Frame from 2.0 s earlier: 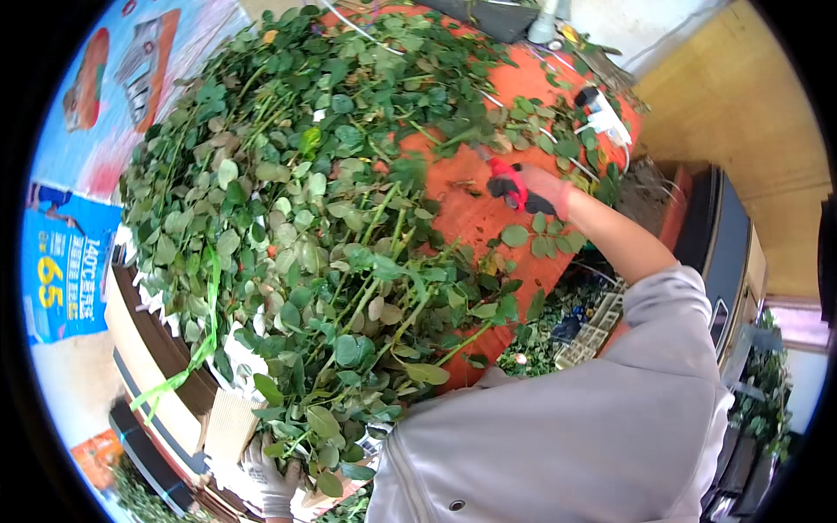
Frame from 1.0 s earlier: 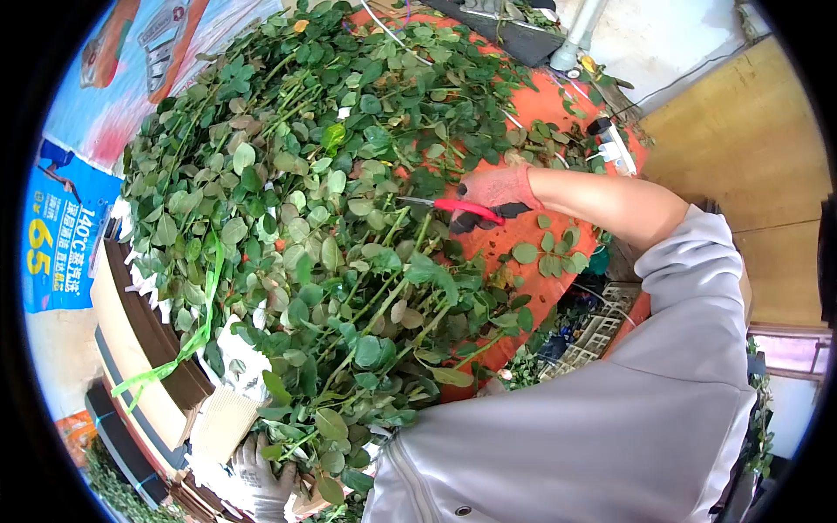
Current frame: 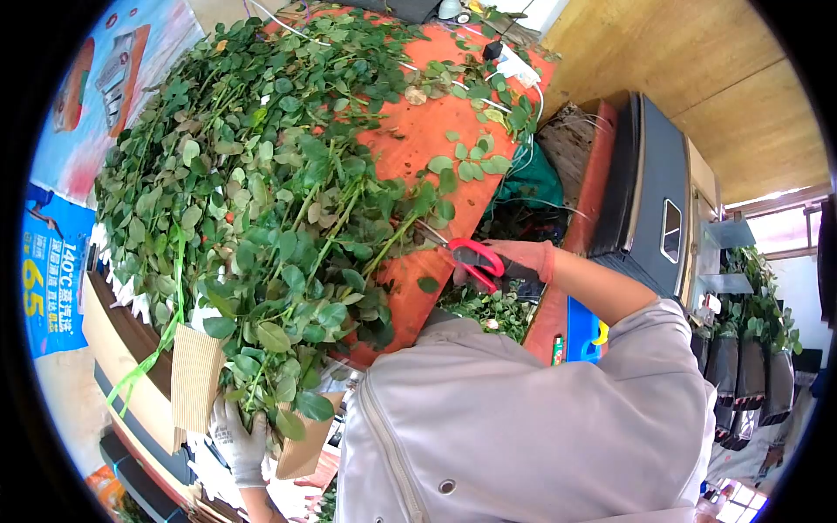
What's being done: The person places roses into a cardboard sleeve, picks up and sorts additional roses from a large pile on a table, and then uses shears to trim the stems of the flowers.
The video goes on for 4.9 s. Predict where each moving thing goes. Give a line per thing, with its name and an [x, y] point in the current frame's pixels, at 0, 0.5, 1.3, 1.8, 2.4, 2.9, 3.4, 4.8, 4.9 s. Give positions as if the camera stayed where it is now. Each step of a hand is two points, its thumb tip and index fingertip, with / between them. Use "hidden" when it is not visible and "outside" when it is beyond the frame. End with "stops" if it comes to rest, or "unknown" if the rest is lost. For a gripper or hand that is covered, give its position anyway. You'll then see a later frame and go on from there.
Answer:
red-handled shears: [463, 255] [452, 257] [498, 236] [532, 350] [439, 486] hidden hidden hidden hidden
pink rose with leafy stem: hidden hidden hidden hidden hidden [252, 462] [254, 452] [269, 451] [274, 447]
left hand: [264, 417]/[229, 390] [259, 418]/[227, 392] [259, 419]/[225, 392] [253, 428]/[219, 398] [282, 477]/[259, 461] [259, 472]/[241, 461] [256, 459]/[241, 448] [260, 472]/[258, 469] [256, 482]/[254, 480]
right hand: [474, 276]/[464, 285] [463, 252]/[450, 264] [498, 248]/[505, 245] [530, 360]/[543, 357] [344, 424]/[308, 402] [271, 411]/[253, 400] [249, 413]/[226, 402] [285, 431]/[264, 425] [286, 431]/[270, 424]

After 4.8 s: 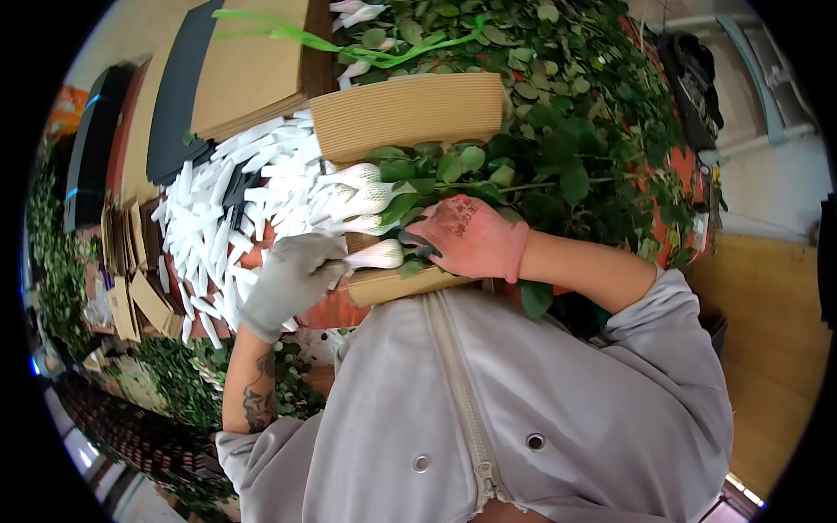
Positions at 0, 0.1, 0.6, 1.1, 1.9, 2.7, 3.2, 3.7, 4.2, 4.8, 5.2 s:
rose with white net on its bud: hidden hidden hidden hidden hidden hidden hidden hidden [342, 206] [353, 171] [350, 175]
white mesh bud sleeve: [374, 256] [317, 247] hidden hidden hidden hidden hidden hidden hidden hidden hidden
white mesh bud sleeve: [369, 199] [369, 199] [369, 199] [369, 199] [369, 199] [374, 213] [289, 221] hidden hidden hidden hidden
left hand: [336, 263]/[334, 257] [299, 265]/[298, 259] [392, 291]/[390, 271] [366, 258]/[370, 235] [393, 276]/[390, 242] [354, 236]/[356, 210] [277, 234]/[280, 215] [368, 248]/[359, 207] [326, 223]/[328, 201] [330, 189]/[328, 177] [336, 211]/[337, 187]
right hand: [432, 258]/[413, 229] [430, 258]/[413, 234] [427, 237]/[413, 216] [427, 228]/[410, 216] [427, 218]/[407, 186] [426, 214]/[405, 193] [430, 219]/[414, 200] [413, 187]/[396, 154] [422, 211]/[407, 175] [423, 205]/[404, 175] [426, 201]/[407, 178]

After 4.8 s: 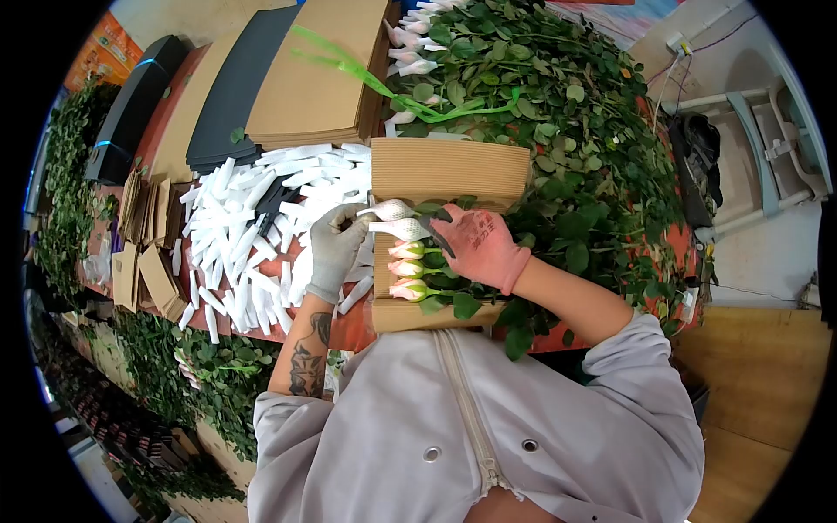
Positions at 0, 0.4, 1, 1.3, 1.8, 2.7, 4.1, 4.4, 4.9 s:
pink rose with leafy stem: [407, 268] [407, 268] [407, 268] [407, 268] [407, 268] [407, 268] [407, 268] [416, 253] [476, 212]
pink rose with leafy stem: [408, 250] [408, 250] hidden hidden hidden [408, 244] [417, 234] [416, 233] [508, 183]
rose with white net on its bud: [407, 229] [408, 229] [396, 220] [390, 215] stops
rose with white net on its bud: [391, 209] [397, 210] hidden hidden hidden [441, 172] [415, 207] stops
left hand: [369, 219]/[367, 209] [379, 238]/[383, 218] [427, 262]/[423, 240] [420, 263]/[422, 238] [425, 263]/[420, 250] [425, 270]/[419, 250] [407, 270]/[397, 257] [409, 257]/[399, 244] [428, 290]/[415, 281]
right hand: [447, 251]/[435, 222] [451, 247]/[437, 224] [431, 215]/[431, 210] [432, 220]/[427, 212] [446, 226]/[443, 211] [467, 204]/[478, 188] [456, 252]/[452, 219] [453, 260]/[450, 223] [495, 228]/[505, 189]

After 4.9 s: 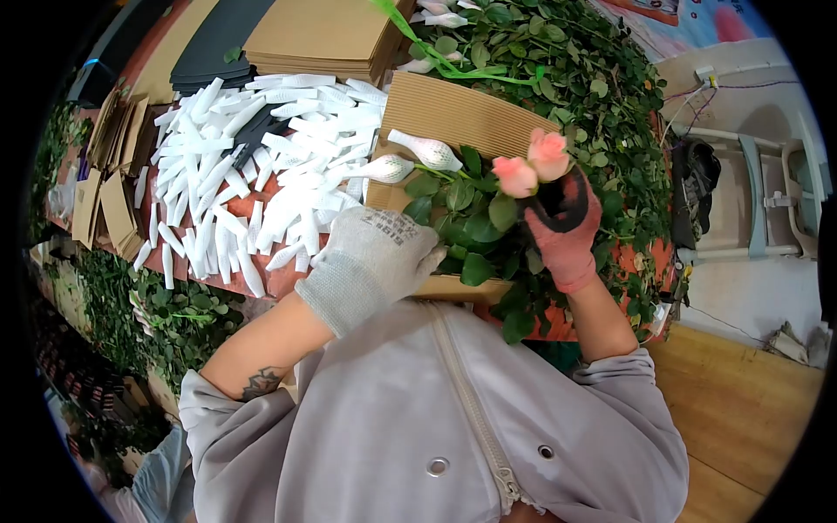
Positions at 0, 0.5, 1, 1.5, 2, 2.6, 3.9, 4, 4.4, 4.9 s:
pink rose with leafy stem: [415, 244] [415, 244] [415, 244] [415, 244] [415, 244] [415, 244] [391, 247] [390, 247] [387, 248] [406, 251]
pink rose with leafy stem: [514, 177] [528, 179] [421, 215] [421, 193] [427, 199] stops
pink rose with leafy stem: [548, 154] [559, 157] [435, 187] [427, 169] [416, 182] [436, 182] stops
rose with white net on its bud: [387, 169] [387, 188] [388, 208] [383, 215] [385, 221] [383, 215] [374, 224] [376, 228] [403, 222] [396, 224]
left hand: [430, 256]/[414, 243] [394, 184]/[400, 160] [375, 211]/[398, 194] [372, 225]/[392, 203] [374, 228]/[399, 207] [371, 217]/[394, 198] [398, 287]/[410, 262] [398, 285]/[411, 259] [399, 283]/[405, 260] [393, 239]/[397, 214]
right hand: [521, 200]/[542, 160] [531, 200]/[552, 162] [466, 221]/[464, 180] [457, 211]/[463, 171] [459, 208]/[448, 185] [448, 266]/[450, 245] [419, 237]/[405, 212] [419, 239]/[404, 208] [442, 247]/[427, 204] [449, 246]/[436, 218]

